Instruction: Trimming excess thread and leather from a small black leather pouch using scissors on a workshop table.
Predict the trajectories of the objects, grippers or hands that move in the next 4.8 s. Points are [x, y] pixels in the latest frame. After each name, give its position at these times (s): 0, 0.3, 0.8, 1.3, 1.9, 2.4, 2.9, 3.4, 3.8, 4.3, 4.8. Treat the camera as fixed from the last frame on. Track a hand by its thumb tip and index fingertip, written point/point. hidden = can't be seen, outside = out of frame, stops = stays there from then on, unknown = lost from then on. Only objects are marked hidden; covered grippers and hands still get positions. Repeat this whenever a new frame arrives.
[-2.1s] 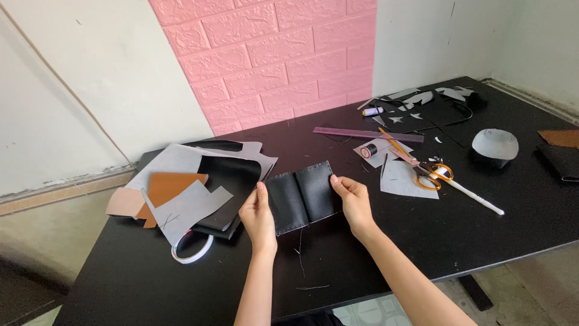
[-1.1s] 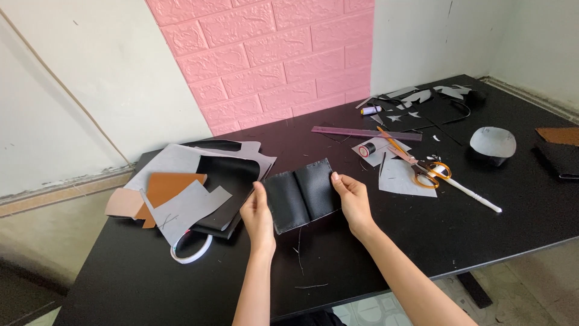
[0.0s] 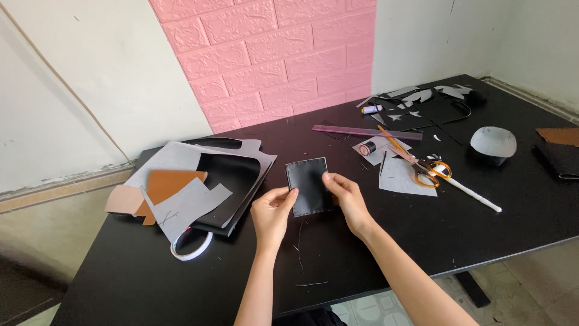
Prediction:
small black leather pouch: [309, 187] [313, 186] [314, 187] [307, 199] [311, 198] [313, 194] [318, 190] [309, 201] [310, 200] [310, 192] [324, 173]
sewing needle with thread: hidden hidden hidden hidden hidden hidden hidden [248, 185] [261, 187] [266, 187] [295, 187]
left hand: [298, 192]/[292, 189] [304, 192]/[298, 189] [290, 182]/[293, 180] [268, 182]/[274, 180] [223, 192]/[230, 187] [228, 190]/[236, 186] [229, 190]/[237, 187] [258, 190]/[264, 189] [268, 193]/[272, 193] [273, 194]/[276, 193] [307, 194]/[313, 197]
right hand: [325, 175]/[317, 179] [323, 180]/[319, 181] [325, 181]/[321, 181] [313, 188]/[311, 188] [319, 185]/[316, 185] [323, 183]/[318, 183] [334, 180]/[329, 179] [327, 211]/[313, 208] [322, 216]/[315, 188] [320, 202]/[320, 199] [334, 184]/[333, 177]

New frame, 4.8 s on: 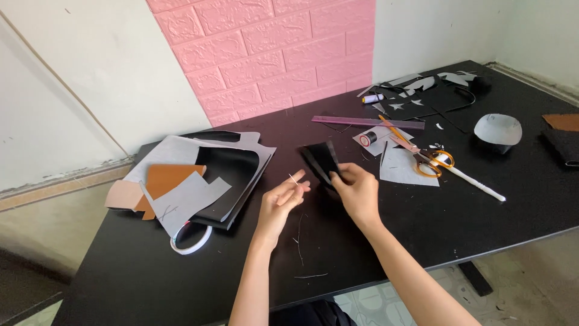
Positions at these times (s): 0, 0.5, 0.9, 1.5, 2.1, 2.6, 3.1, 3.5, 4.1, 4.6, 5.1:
small black leather pouch: [322, 164] [303, 178] [302, 177] [299, 179] [301, 185] [299, 182] [297, 182] [300, 174] [305, 174] [307, 178] [320, 176]
sewing needle with thread: [293, 179] [273, 172] [265, 170] [264, 170] [266, 176] [264, 179] [258, 176] [253, 174] [275, 176] [269, 174] [223, 181]
left hand: [304, 186]/[311, 188] [283, 179]/[286, 178] [278, 177]/[282, 175] [276, 179]/[279, 177] [277, 183]/[278, 180] [274, 184]/[274, 181] [270, 179]/[269, 174] [259, 178]/[267, 176] [286, 184]/[293, 186] [278, 180]/[287, 180] [228, 179]/[236, 175]
right hand: [332, 175]/[331, 168] [332, 170]/[331, 167] [334, 169]/[332, 169] [334, 172]/[335, 170] [332, 177]/[332, 174] [330, 177]/[327, 173] [330, 175]/[328, 172] [325, 174]/[325, 167] [321, 177]/[313, 175] [321, 182]/[320, 177] [340, 173]/[334, 170]

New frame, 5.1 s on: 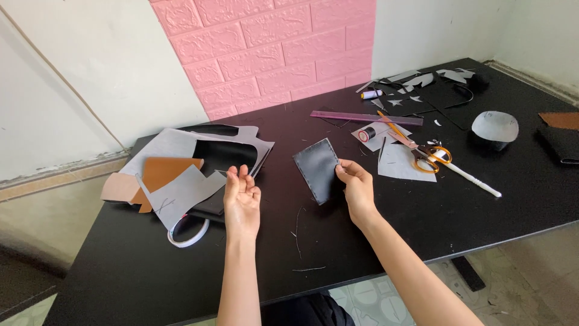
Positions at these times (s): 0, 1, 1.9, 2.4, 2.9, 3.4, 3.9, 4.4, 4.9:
small black leather pouch: [318, 170] [325, 174] [325, 188] [328, 191] [326, 192] [324, 190] [336, 191] [336, 195] [342, 218]
sewing needle with thread: [222, 174] hidden hidden hidden [293, 181] [226, 172] hidden hidden hidden
left hand: [227, 172]/[235, 168] [220, 175]/[222, 172] [304, 193]/[307, 200] [305, 192]/[306, 201] [300, 187]/[304, 191] [234, 175]/[240, 170] [270, 180]/[245, 154] [330, 195]/[327, 176] [280, 177]/[295, 161]
right hand: [339, 167]/[333, 165] [343, 165]/[343, 161] [333, 216]/[335, 215] [346, 221]/[348, 226] [357, 209]/[348, 200] [339, 214]/[339, 205] [366, 185]/[366, 188] [368, 180]/[359, 191] [369, 179]/[362, 186]

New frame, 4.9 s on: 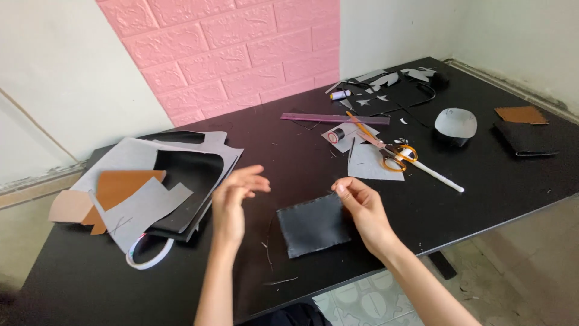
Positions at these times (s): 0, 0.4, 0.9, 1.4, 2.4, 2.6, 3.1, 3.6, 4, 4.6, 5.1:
small black leather pouch: [314, 225] [298, 209] [323, 210] [324, 219] [320, 227] [324, 227] [325, 228] [319, 224] [317, 225] [310, 215] [309, 225]
left hand: [246, 187]/[262, 169] [215, 183]/[220, 158] [214, 226]/[221, 205] [304, 204]/[308, 200] [330, 187]/[330, 187] [334, 187]/[334, 189] [328, 183]/[330, 189] [327, 184]/[328, 188] [330, 189]/[328, 186] [319, 175]/[317, 180] [310, 178]/[312, 182]
right hand: [339, 183]/[332, 190] [333, 187]/[326, 194] [352, 181]/[342, 184] [352, 182]/[345, 186] [342, 183]/[335, 190] [344, 185]/[335, 191] [342, 181]/[335, 188] [328, 176]/[323, 181] [326, 175]/[321, 180] [324, 185]/[315, 184] [323, 194]/[320, 197]

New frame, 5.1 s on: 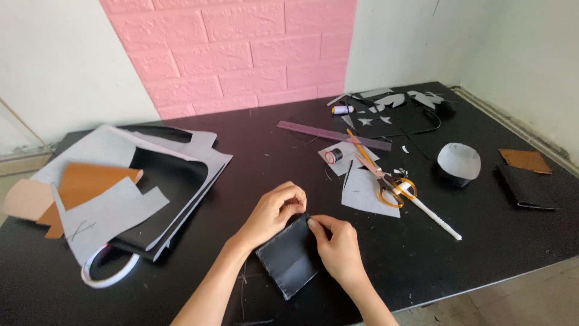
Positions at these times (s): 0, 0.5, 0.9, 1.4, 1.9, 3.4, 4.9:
small black leather pouch: [291, 256] [301, 254] [304, 246] [302, 239] [304, 241] [304, 236] [295, 252]
orange-handled scissors: [385, 180] [385, 180] [383, 179] [382, 178] [413, 188] [316, 266] [340, 213]
left hand: [299, 205]/[301, 211] [305, 207]/[302, 213] [306, 201]/[305, 202] [303, 195]/[304, 197] [304, 198]/[304, 202] [306, 198]/[307, 192] [253, 177]/[256, 177]
right hand: [311, 222]/[307, 224] [334, 220]/[329, 211] [386, 201]/[398, 195] [391, 193]/[409, 191] [404, 208]/[398, 210] [336, 266]/[311, 301] [345, 224]/[352, 217]

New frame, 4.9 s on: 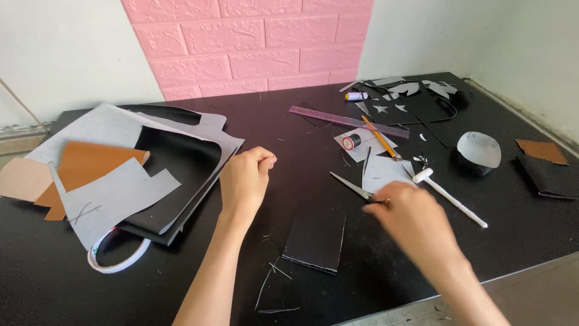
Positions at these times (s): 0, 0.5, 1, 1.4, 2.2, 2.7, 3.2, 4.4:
small black leather pouch: [316, 238] [325, 229] [299, 148] [305, 165] [303, 173] [309, 171] [309, 166] [295, 153]
orange-handled scissors: [371, 197] [390, 185] stops
left hand: [271, 160]/[273, 160] [278, 154]/[284, 159] [284, 148]/[285, 144] [294, 154]/[293, 149] [260, 146]/[276, 151] [264, 143]/[280, 142] [285, 149]/[286, 152] [268, 145]/[273, 146]
right hand: [370, 209]/[376, 202] [336, 209]/[336, 203] [312, 143]/[312, 140] [316, 132]/[312, 132] [307, 148]/[308, 150] [315, 145]/[315, 145] [316, 143]/[316, 143] [305, 154]/[307, 148]

